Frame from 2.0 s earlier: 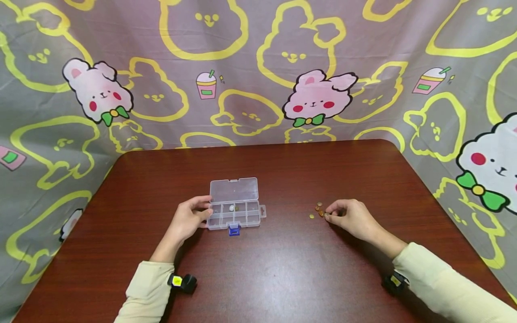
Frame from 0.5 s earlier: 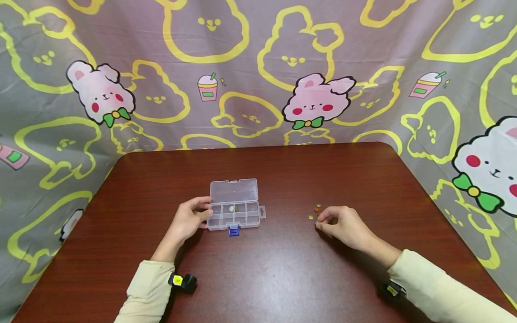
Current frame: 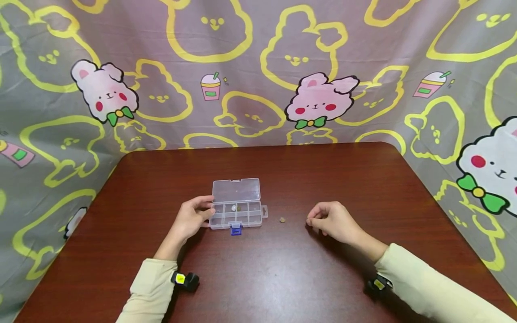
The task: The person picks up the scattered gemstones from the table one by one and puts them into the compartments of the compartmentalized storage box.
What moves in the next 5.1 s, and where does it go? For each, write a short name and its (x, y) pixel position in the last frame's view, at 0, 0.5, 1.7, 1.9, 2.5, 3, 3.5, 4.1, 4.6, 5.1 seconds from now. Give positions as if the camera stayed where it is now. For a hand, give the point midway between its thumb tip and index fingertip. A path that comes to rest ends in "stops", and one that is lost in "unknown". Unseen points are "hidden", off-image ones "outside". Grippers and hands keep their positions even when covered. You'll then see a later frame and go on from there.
pale gold gemstone: (282, 220) (282, 220) (265, 197) (266, 197) (273, 202) (274, 202) (266, 203) (258, 203) stops
right hand: (308, 223) (290, 218) (263, 199) (264, 200) (272, 204) (273, 202) (265, 203) (257, 204) stops

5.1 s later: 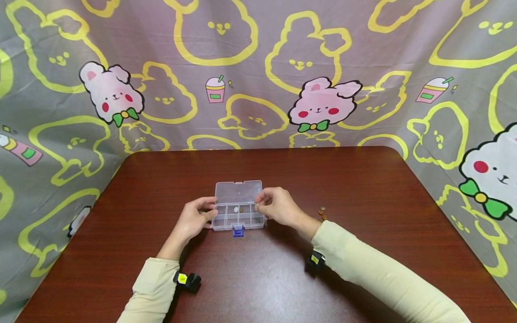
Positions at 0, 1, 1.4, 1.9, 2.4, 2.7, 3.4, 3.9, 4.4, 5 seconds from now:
right hand: (255, 207) (279, 205) (300, 208) (319, 211) (327, 217) (326, 219) (326, 218) (326, 219) (329, 221) (325, 223)

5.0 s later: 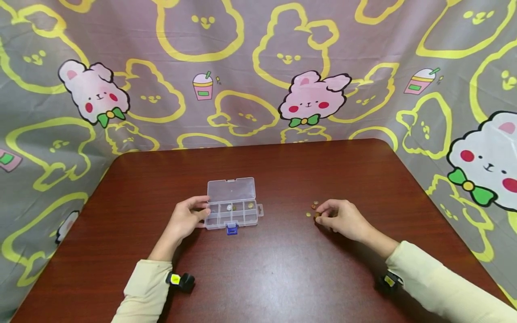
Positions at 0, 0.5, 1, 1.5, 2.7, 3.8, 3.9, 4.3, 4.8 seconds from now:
orange gemstone: (317, 214) (303, 215) (286, 214) (274, 214) (244, 211) (220, 216) (220, 216) (214, 216) (212, 217)
right hand: (318, 218) (304, 218) (288, 218) (275, 217) (243, 213) (221, 220) (219, 219) (214, 219) (211, 219)

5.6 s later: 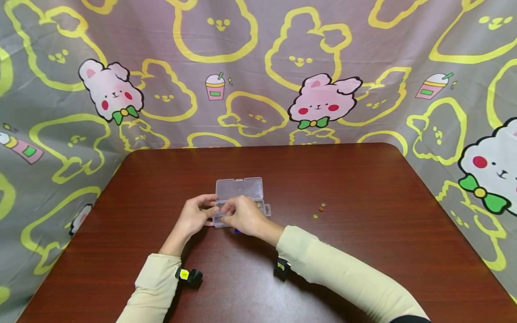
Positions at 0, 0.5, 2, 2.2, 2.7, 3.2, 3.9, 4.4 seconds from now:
right hand: (221, 218) (233, 219) (314, 224) (317, 221) stops

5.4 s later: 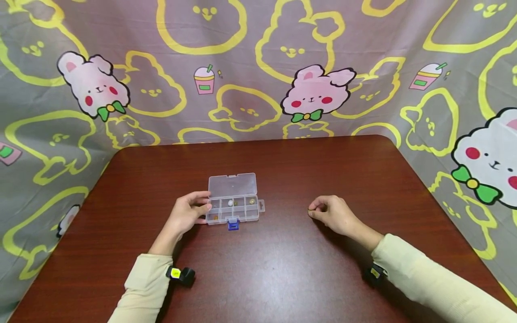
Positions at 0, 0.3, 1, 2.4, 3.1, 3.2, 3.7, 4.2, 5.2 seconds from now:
yellow-green gemstone: (310, 211) (310, 210) (303, 209) (287, 209) (275, 209) (273, 209) (263, 209) (249, 210) (229, 211)
right hand: (311, 213) (311, 213) (304, 212) (287, 213) (275, 212) (272, 212) (263, 212) (248, 212) (228, 214)

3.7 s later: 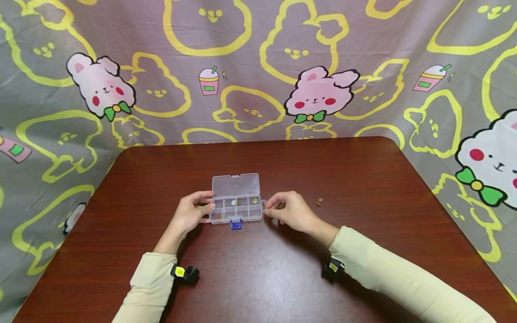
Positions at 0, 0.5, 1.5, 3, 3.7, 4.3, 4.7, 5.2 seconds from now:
yellow-green gemstone: (266, 209) (252, 209) (233, 210) (227, 215) stops
right hand: (266, 212) (251, 212) (231, 213) (236, 210) (259, 208) (294, 211) (307, 209) (317, 206)

